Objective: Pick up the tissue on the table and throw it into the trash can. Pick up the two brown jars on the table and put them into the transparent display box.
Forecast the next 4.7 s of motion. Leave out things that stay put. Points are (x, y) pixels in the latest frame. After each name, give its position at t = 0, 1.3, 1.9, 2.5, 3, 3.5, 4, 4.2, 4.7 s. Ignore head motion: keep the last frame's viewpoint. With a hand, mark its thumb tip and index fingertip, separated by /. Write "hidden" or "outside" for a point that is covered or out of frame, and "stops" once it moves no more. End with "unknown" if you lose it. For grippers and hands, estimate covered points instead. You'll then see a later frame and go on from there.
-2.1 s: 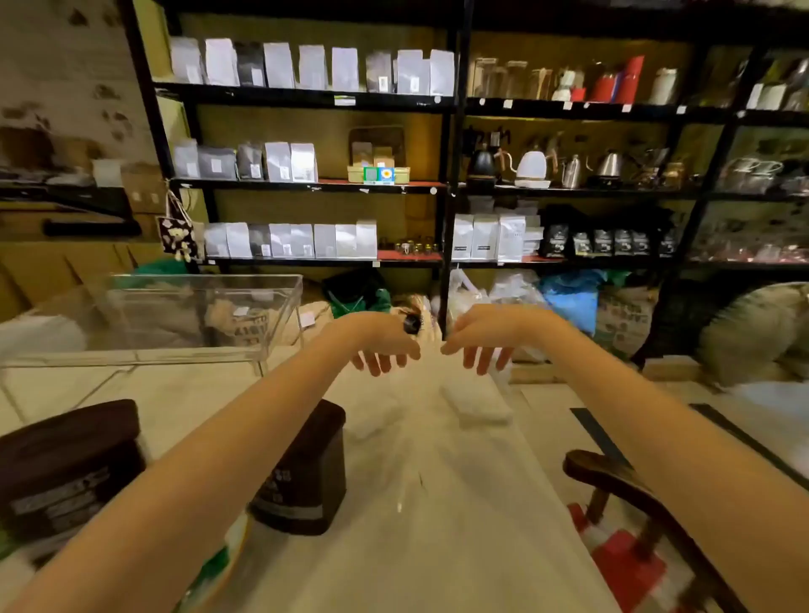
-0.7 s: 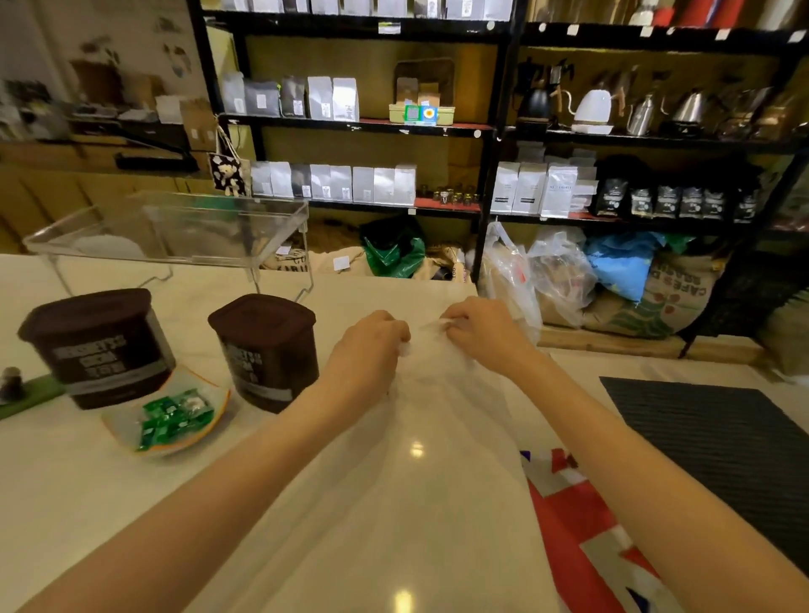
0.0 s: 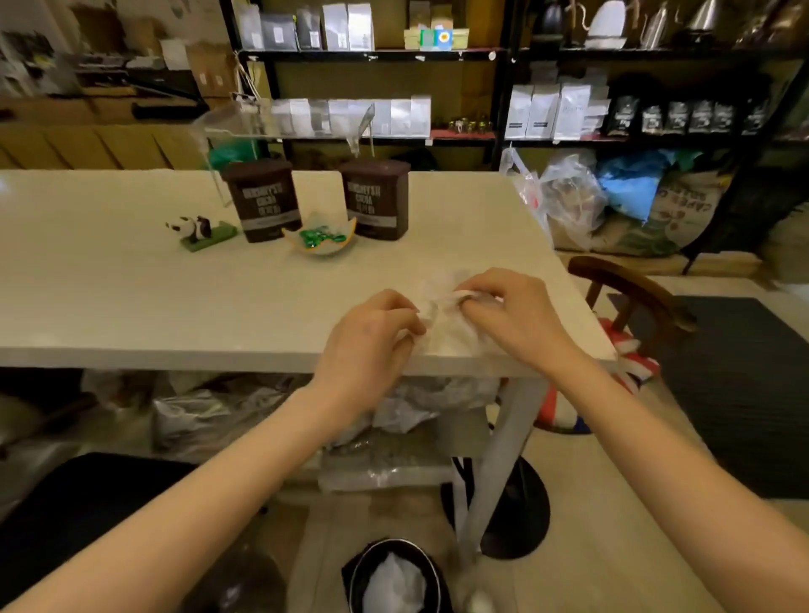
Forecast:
white tissue: (445, 319) outside outside outside hidden hidden hidden hidden hidden
brown Hershey's cocoa jar: (377, 198) (377, 198) (377, 198) (377, 198) (377, 198) (377, 194) (370, 147) (331, 63) (228, 4)
left hand: (412, 339)/(422, 337) (373, 607)/(377, 599) (377, 578)/(372, 560) (374, 406)/(373, 402) (386, 233)/(357, 187) (376, 208)/(340, 166) (370, 155)/(366, 126) (333, 68)/(324, 39) (220, 11)/outside
right hand: (463, 297)/(450, 287) (401, 609)/(400, 600) (384, 565)/(382, 556) (363, 413)/(371, 412) (396, 240)/(405, 212) (381, 200)/(406, 168) (383, 150)/(395, 118) (344, 58)/(357, 35) outside

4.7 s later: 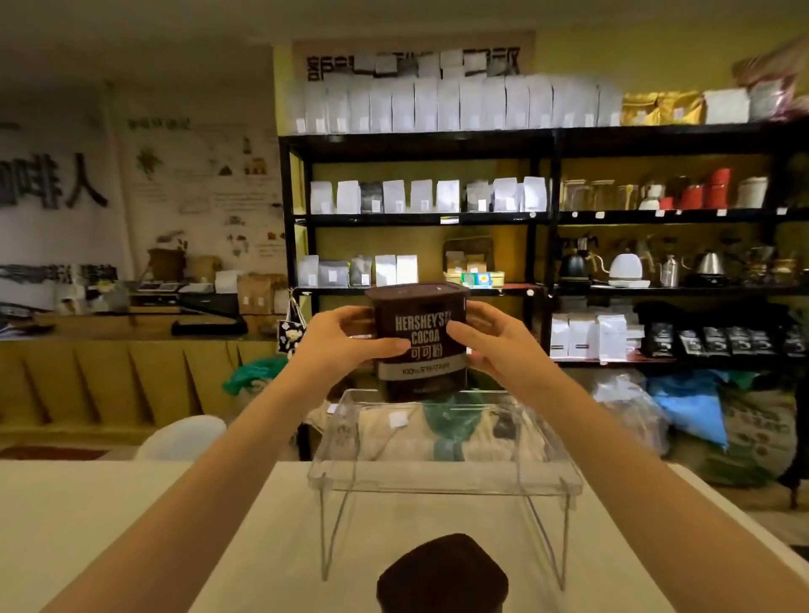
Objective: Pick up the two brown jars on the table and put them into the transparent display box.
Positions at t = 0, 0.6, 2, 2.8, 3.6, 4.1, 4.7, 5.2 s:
brown Hershey's cocoa jar: (420, 340) (367, 380) (361, 384) stops
brown Hershey's cocoa jar: (442, 581) (442, 581) (442, 581) (442, 581) (423, 532) (412, 389) (417, 390) (419, 384)
left hand: (408, 347)/(387, 316) (385, 379)/(340, 361) (377, 396)/(347, 370) outside/(406, 507) (439, 603)/(394, 424) (434, 395)/(389, 335) (435, 387)/(389, 342) (437, 379)/(397, 345)
right hand: (447, 327)/(445, 306) (400, 355)/(386, 348) (397, 364)/(383, 362) (464, 576)/(466, 501) (466, 447)/(448, 453) (439, 339)/(426, 349) (437, 349)/(425, 356) (433, 343)/(424, 351)

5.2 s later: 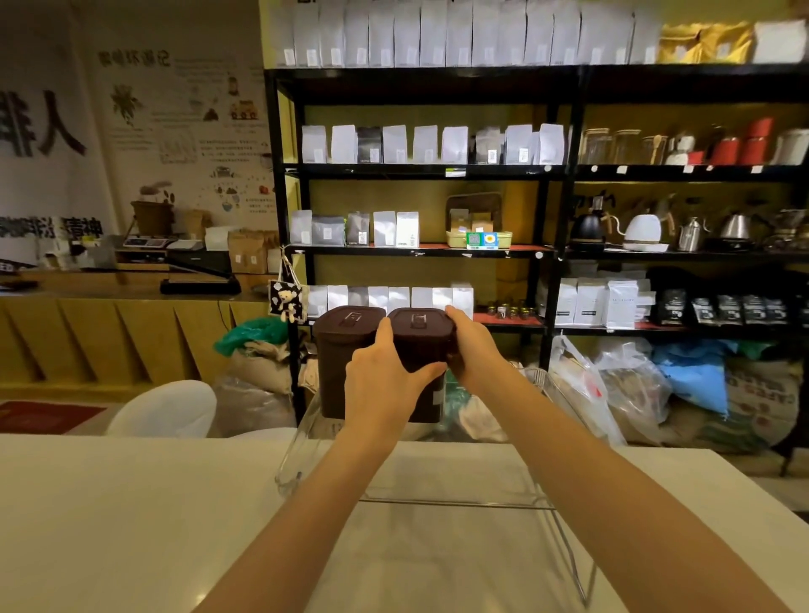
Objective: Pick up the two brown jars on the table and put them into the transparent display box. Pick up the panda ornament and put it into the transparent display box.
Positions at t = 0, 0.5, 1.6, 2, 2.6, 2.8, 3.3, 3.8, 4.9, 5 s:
panda ornament on green base: outside outside outside outside (367, 611) (427, 489) (531, 400) (509, 373) (503, 382) (506, 381)
left hand: (444, 356)/(395, 313) (440, 368)/(390, 314) outside outside outside/(357, 519) (415, 506)/(416, 429) (528, 410)/(520, 368) (514, 385)/(504, 350) (514, 387)/(493, 342) (525, 395)/(499, 347)
right hand: (439, 311)/(428, 319) (446, 313)/(431, 327) outside outside (439, 594)/(422, 547) (499, 506)/(479, 464) (589, 422)/(565, 400) (549, 390)/(534, 376) (546, 404)/(534, 396) (548, 406)/(539, 394)

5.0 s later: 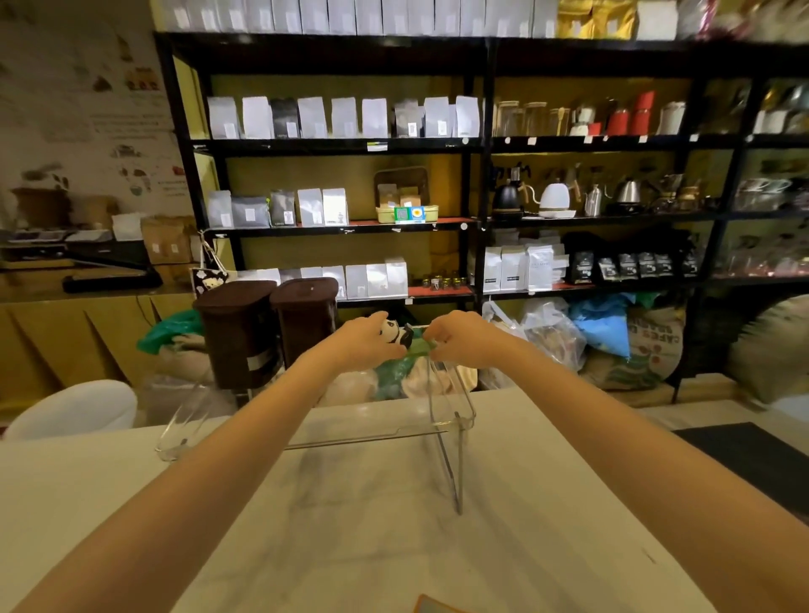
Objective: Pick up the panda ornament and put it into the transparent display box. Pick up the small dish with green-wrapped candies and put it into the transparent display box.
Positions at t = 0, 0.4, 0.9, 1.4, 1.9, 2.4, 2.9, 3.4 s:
small dish of green-wrapped candies: (436, 605) (436, 605) (436, 605) outside (450, 588) (402, 340) (406, 354) (410, 356)
left hand: (406, 346)/(388, 307) (427, 420)/(432, 379) outside/(453, 579) outside/(444, 602) outside/(458, 569) (422, 375)/(390, 321) (418, 373)/(394, 326) (421, 379)/(395, 328)
right hand: (426, 353)/(423, 344) (465, 411)/(457, 376) outside/(510, 571) outside (517, 590)/(509, 547) (443, 332)/(438, 313) (432, 332)/(427, 323) (438, 336)/(435, 328)

